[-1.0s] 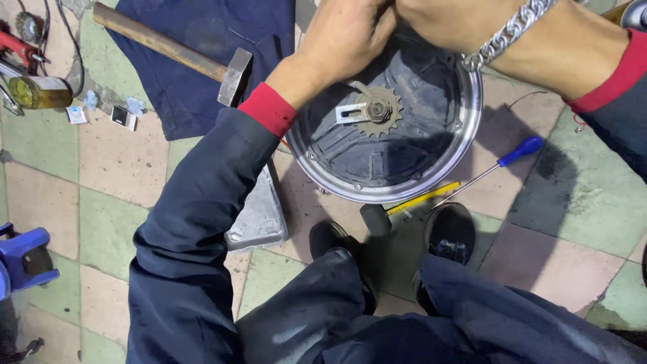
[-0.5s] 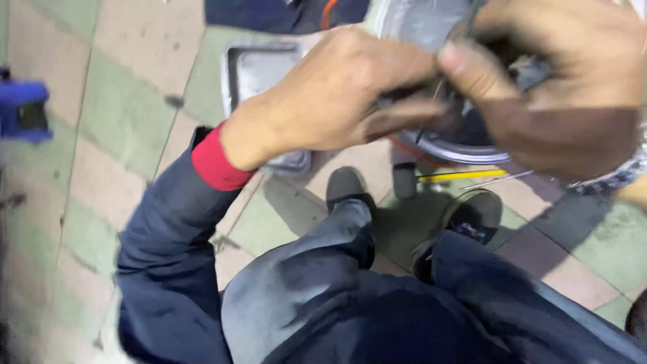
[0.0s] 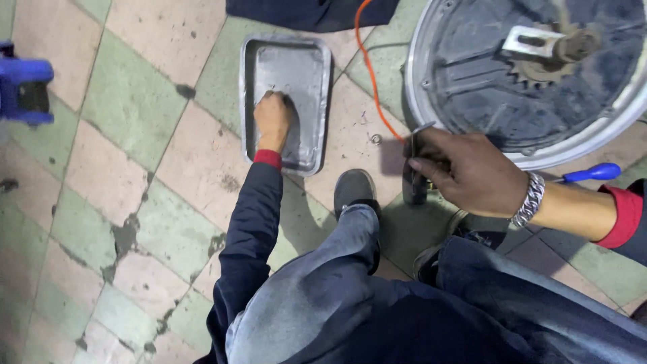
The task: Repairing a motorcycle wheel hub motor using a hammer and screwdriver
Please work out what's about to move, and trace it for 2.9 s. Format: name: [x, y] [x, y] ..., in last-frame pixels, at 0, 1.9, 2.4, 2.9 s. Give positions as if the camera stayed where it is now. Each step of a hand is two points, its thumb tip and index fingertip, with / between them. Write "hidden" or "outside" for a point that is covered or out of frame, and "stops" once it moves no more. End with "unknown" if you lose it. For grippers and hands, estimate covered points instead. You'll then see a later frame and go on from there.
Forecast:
metal hex key tool: [416, 148] hidden outside outside
left hand: [282, 102]/[282, 100] outside [646, 21]/outside [643, 29]/[642, 14]

